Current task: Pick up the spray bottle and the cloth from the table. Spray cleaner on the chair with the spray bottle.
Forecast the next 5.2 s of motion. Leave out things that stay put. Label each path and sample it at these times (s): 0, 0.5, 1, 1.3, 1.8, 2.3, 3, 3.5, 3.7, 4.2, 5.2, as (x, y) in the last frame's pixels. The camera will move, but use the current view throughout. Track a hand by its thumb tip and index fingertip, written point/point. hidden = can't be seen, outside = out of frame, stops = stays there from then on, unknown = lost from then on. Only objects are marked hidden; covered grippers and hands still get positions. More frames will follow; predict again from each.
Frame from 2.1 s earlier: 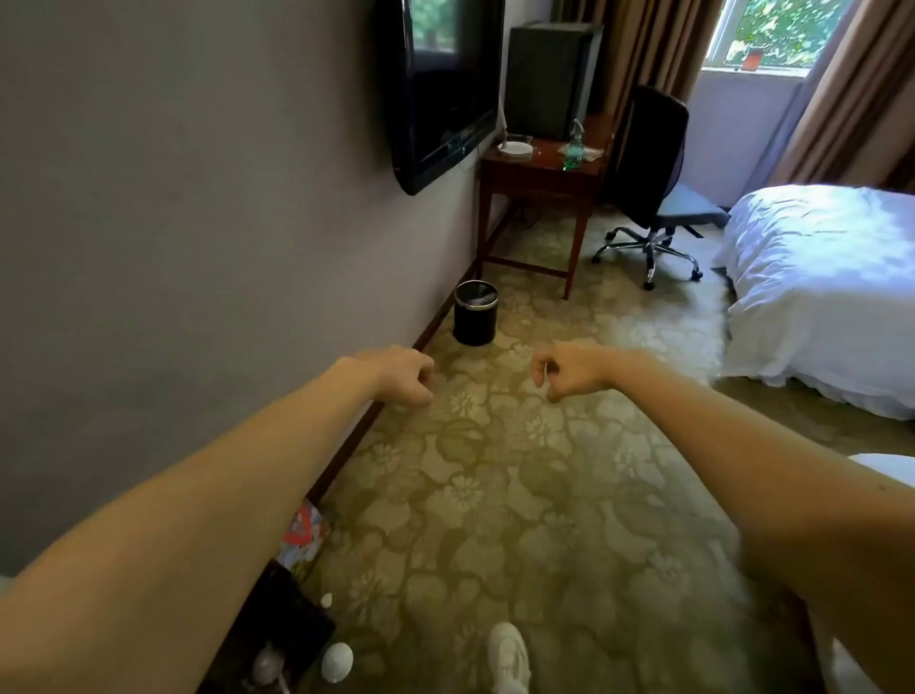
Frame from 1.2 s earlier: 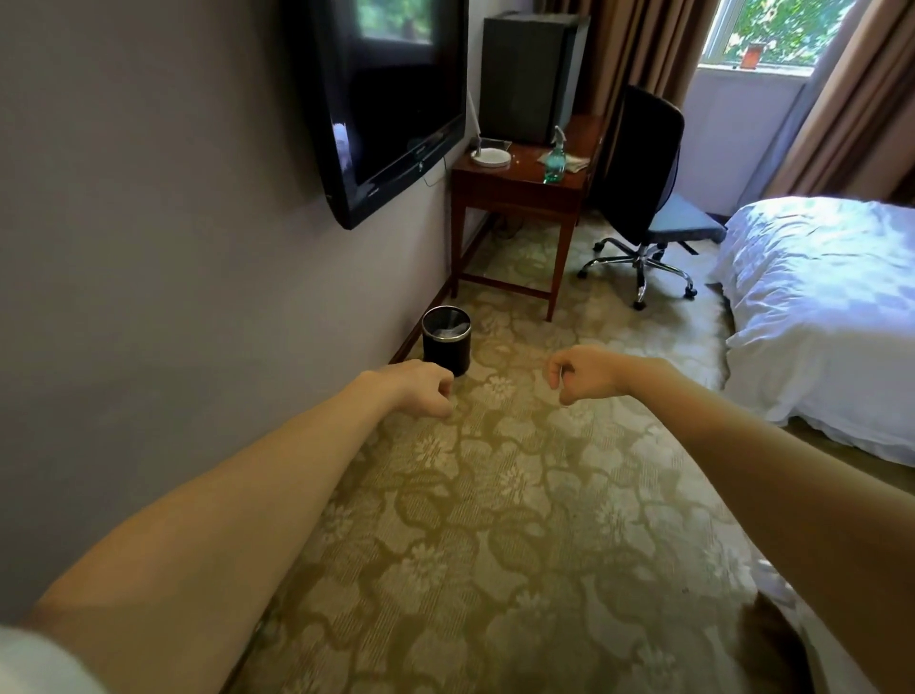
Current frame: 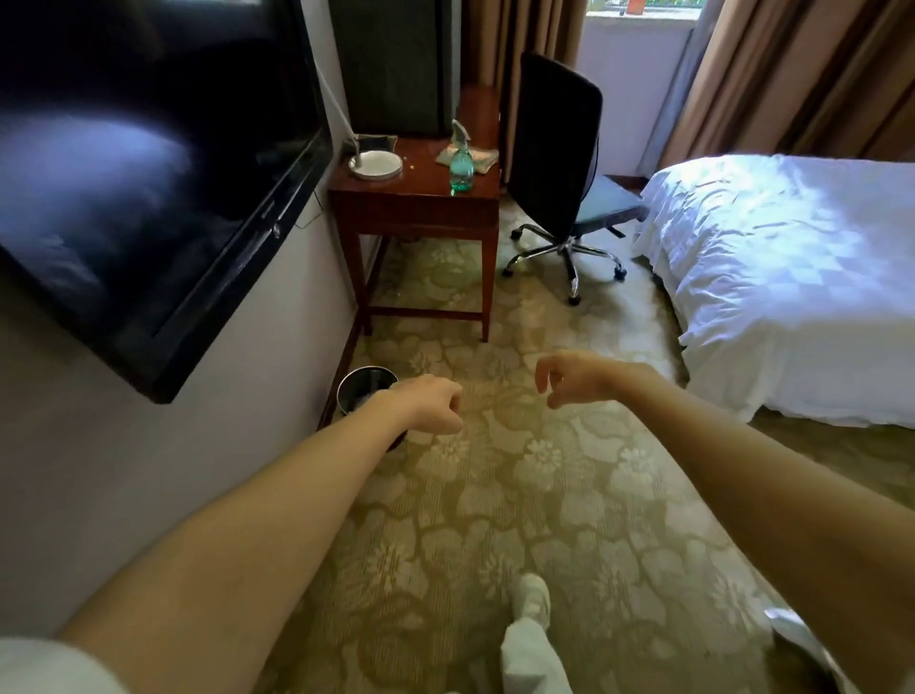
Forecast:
teal spray bottle: (462, 163) (462, 163) (462, 163) (462, 163) (462, 163) (462, 163) (462, 162) (457, 165) (457, 166) (464, 163) (554, 164)
grey-green cloth with red lettering: (476, 159) (476, 159) (476, 159) (476, 159) (476, 159) (476, 159) (476, 159) (462, 163) (462, 165) (477, 169) (589, 141)
left hand: (457, 420)/(454, 415) (481, 318)/(478, 317) (478, 257)/(476, 256) (468, 204)/(466, 205) (477, 172)/(476, 173) (493, 159)/(488, 161) (472, 148)/(450, 143) (457, 148)/(451, 141) (456, 147)/(450, 144) (466, 144)/(463, 141) (561, 132)/(560, 139)
right hand: (547, 402)/(537, 390) (566, 303)/(556, 296) (548, 245)/(541, 244) (529, 196)/(525, 193) (528, 172)/(523, 171) (537, 143)/(529, 143) (487, 146)/(478, 141) (457, 169)/(453, 154) (458, 168)/(452, 156) (484, 166)/(473, 160) (596, 142)/(590, 126)

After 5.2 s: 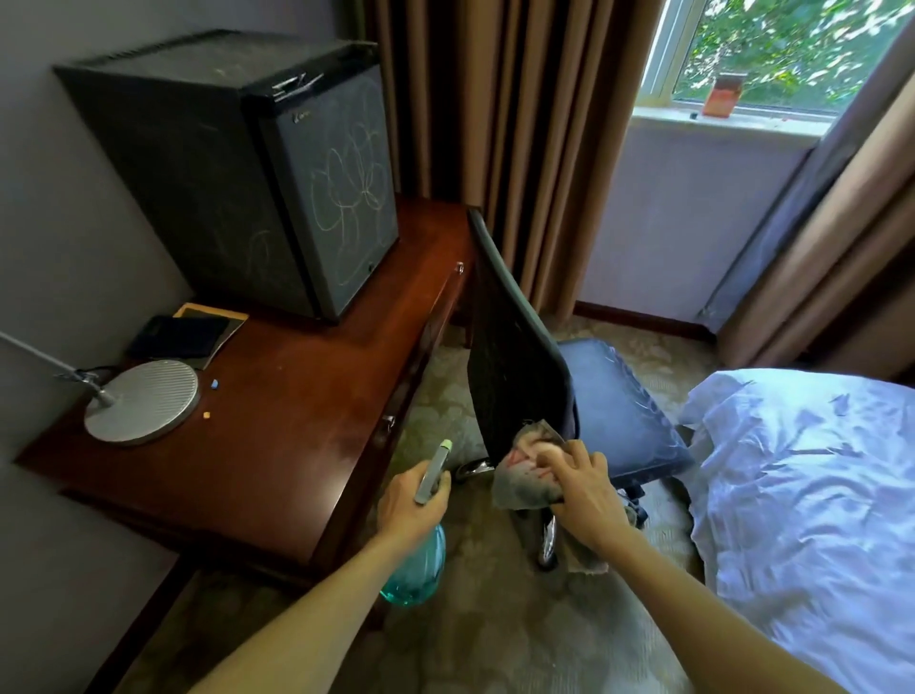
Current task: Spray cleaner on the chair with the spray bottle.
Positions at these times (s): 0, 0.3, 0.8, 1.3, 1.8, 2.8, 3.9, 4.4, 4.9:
teal spray bottle: (417, 551) (395, 592) (359, 664) (356, 688) (514, 647) (622, 557) (737, 542) (762, 485) (709, 457)
grey-green cloth with red lettering: (532, 472) (521, 489) (530, 557) (538, 575) (657, 540) (759, 443) (814, 402) (793, 380) (708, 356)
left hand: (448, 473)/(444, 487) (434, 513)/(427, 527) (406, 591)/(395, 594) (405, 626)/(397, 615) (553, 584)/(545, 580) (650, 493)/(642, 492) (759, 482)/(745, 485) (770, 433)/(760, 431) (707, 405)/(694, 405)
right hand: (544, 493)/(535, 449) (532, 509)/(522, 465) (534, 585)/(535, 529) (542, 602)/(545, 548) (677, 565)/(665, 514) (789, 459)/(765, 420) (848, 414)/(814, 387) (826, 393)/(796, 366) (739, 367)/(713, 343)

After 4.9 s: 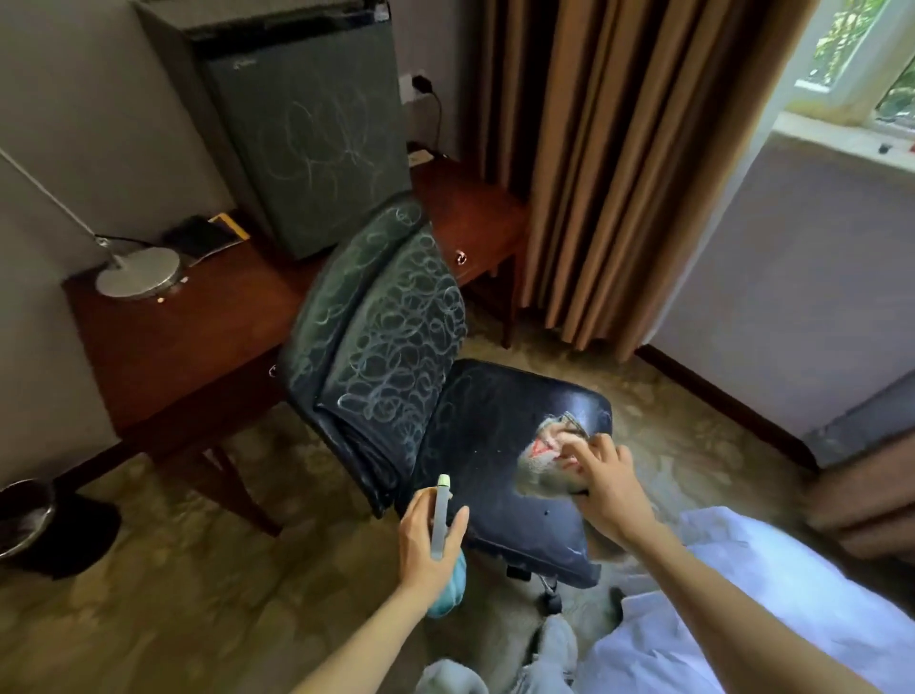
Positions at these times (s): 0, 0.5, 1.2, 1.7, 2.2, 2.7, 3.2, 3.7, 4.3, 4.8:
teal spray bottle: (446, 568) (442, 612) (471, 684) outside outside outside outside (295, 637) (145, 504) (145, 370)
grey-green cloth with red lettering: (552, 461) (576, 429) (605, 446) (589, 468) (559, 547) (595, 622) (471, 524) (316, 530) (143, 422) (157, 322)
left hand: (465, 509)/(452, 500) (464, 548)/(454, 552) (516, 619)/(508, 613) (449, 663)/(441, 655) outside outside (335, 682)/(324, 666) (256, 596)/(243, 589) (66, 450)/(69, 447) (79, 305)/(83, 309)
right hand: (580, 495)/(562, 448) (609, 447)/(580, 414) (639, 459)/(613, 436) (627, 492)/(600, 462) (596, 582)/(568, 542) (634, 671)/(601, 609) (504, 548)/(478, 513) (344, 542)/(318, 506) (175, 431)/(151, 404) (182, 332)/(163, 307)

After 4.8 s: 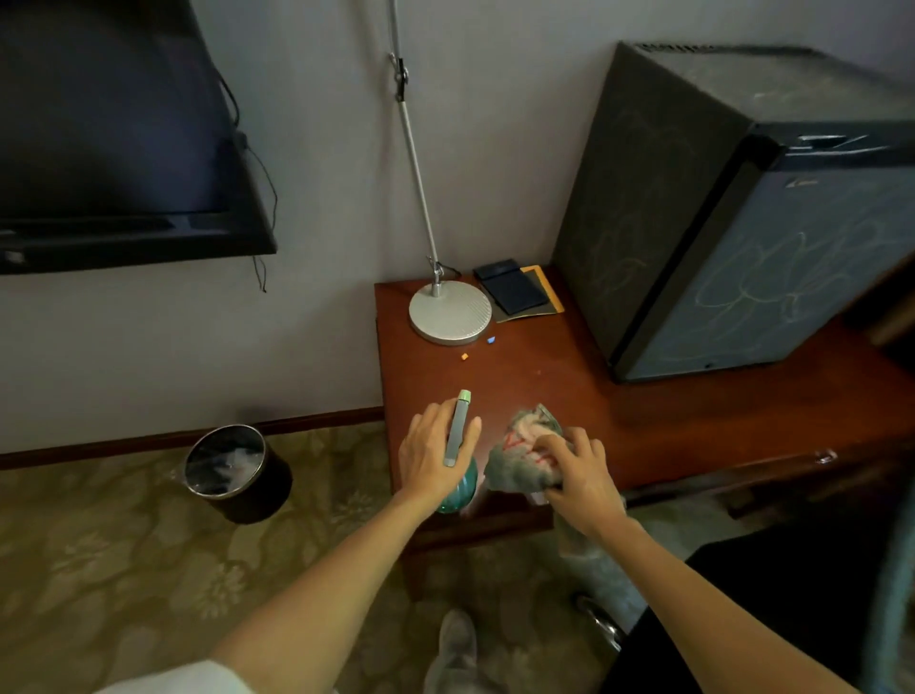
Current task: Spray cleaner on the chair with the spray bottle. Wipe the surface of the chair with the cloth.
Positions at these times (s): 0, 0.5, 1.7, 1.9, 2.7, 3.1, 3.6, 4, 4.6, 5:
teal spray bottle: (457, 469) (466, 414) (459, 409) (459, 409) (459, 409) hidden hidden hidden hidden hidden
grey-green cloth with red lettering: (525, 455) (537, 400) (519, 604) outside outside outside outside outside outside outside
left hand: (476, 419)/(462, 408) (488, 359)/(471, 359) (502, 659)/(534, 585) outside/(588, 693) outside outside outside outside outside outside
right hand: (550, 485)/(539, 440) (560, 425)/(548, 392) (524, 639)/(536, 578) outside/(591, 667) outside outside outside outside outside outside

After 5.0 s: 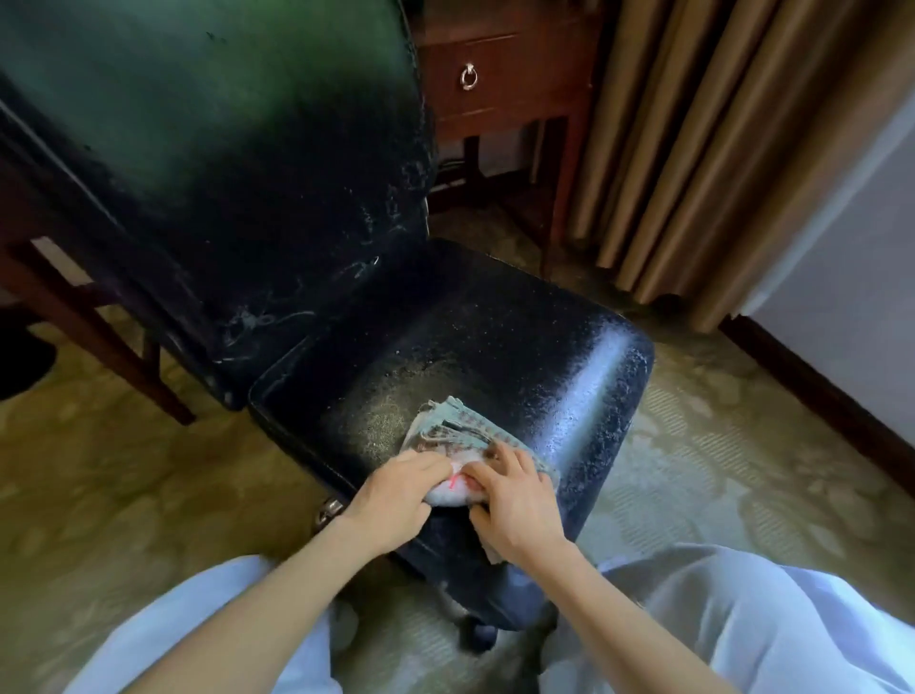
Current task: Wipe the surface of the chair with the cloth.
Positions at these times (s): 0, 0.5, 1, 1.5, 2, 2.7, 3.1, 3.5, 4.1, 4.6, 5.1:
grey-green cloth with red lettering: (465, 455) (501, 437) (407, 434) (359, 450) (368, 352) (388, 264) (359, 358) (330, 476) (366, 344) (395, 259) (398, 349)
left hand: (418, 499)/(445, 474) (480, 476)/(497, 452) (360, 503)/(390, 460) (313, 489)/(337, 450) (353, 366)/(352, 338) (372, 277)/(363, 250) (329, 380)/(330, 345) (307, 541)/(315, 501) (348, 347)/(342, 328) (373, 258)/(370, 245) (366, 369)/(385, 345)
right hand: (476, 500)/(465, 465) (520, 487)/(506, 459) (423, 474)/(403, 443) (370, 500)/(354, 467) (373, 363)/(364, 346) (397, 273)/(383, 257) (366, 380)/(348, 356) (335, 559)/(317, 508) (372, 356)/(359, 336) (413, 282)/(392, 248) (410, 379)/(395, 357)

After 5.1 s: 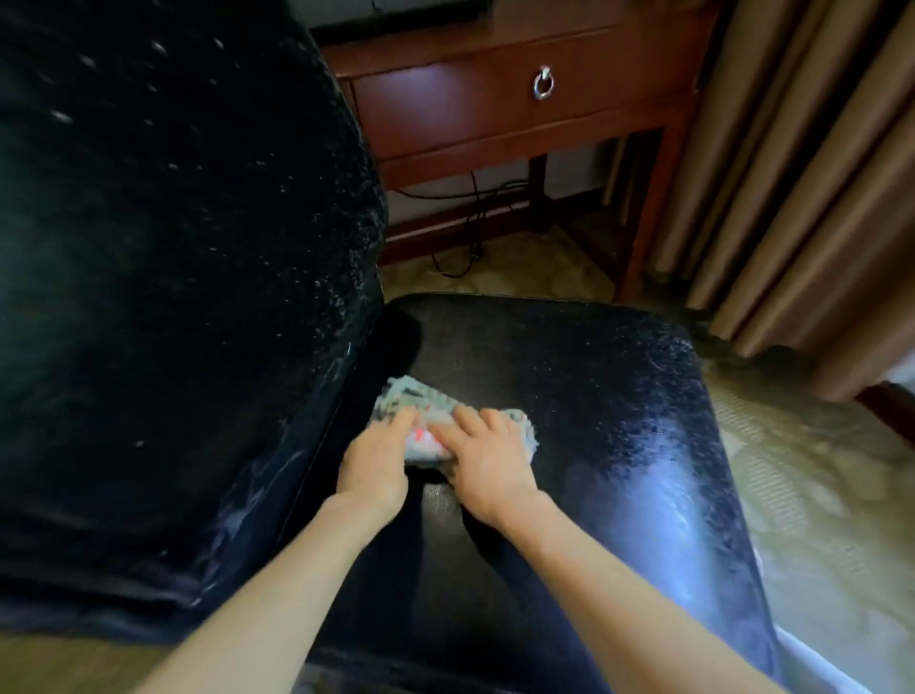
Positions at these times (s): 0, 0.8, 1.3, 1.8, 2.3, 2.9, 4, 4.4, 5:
grey-green cloth with red lettering: (436, 426) (473, 621) (539, 358) (543, 315) (587, 580) (630, 604) (670, 394) (711, 613) (719, 691)
left hand: (391, 454)/(418, 420) (444, 670)/(465, 582) (521, 374)/(537, 334) (517, 322)/(528, 302) (544, 601)/(585, 534) (585, 643)/(635, 571) (682, 401)/(692, 380) (715, 637)/(749, 585) outside/(753, 668)
right hand: (448, 467)/(431, 434) outside/(482, 641) (559, 379)/(545, 342) (555, 333)/(545, 307) (612, 649)/(587, 583) outside/(629, 617) (705, 433)/(683, 406) (744, 686)/(708, 627) outside/(711, 691)

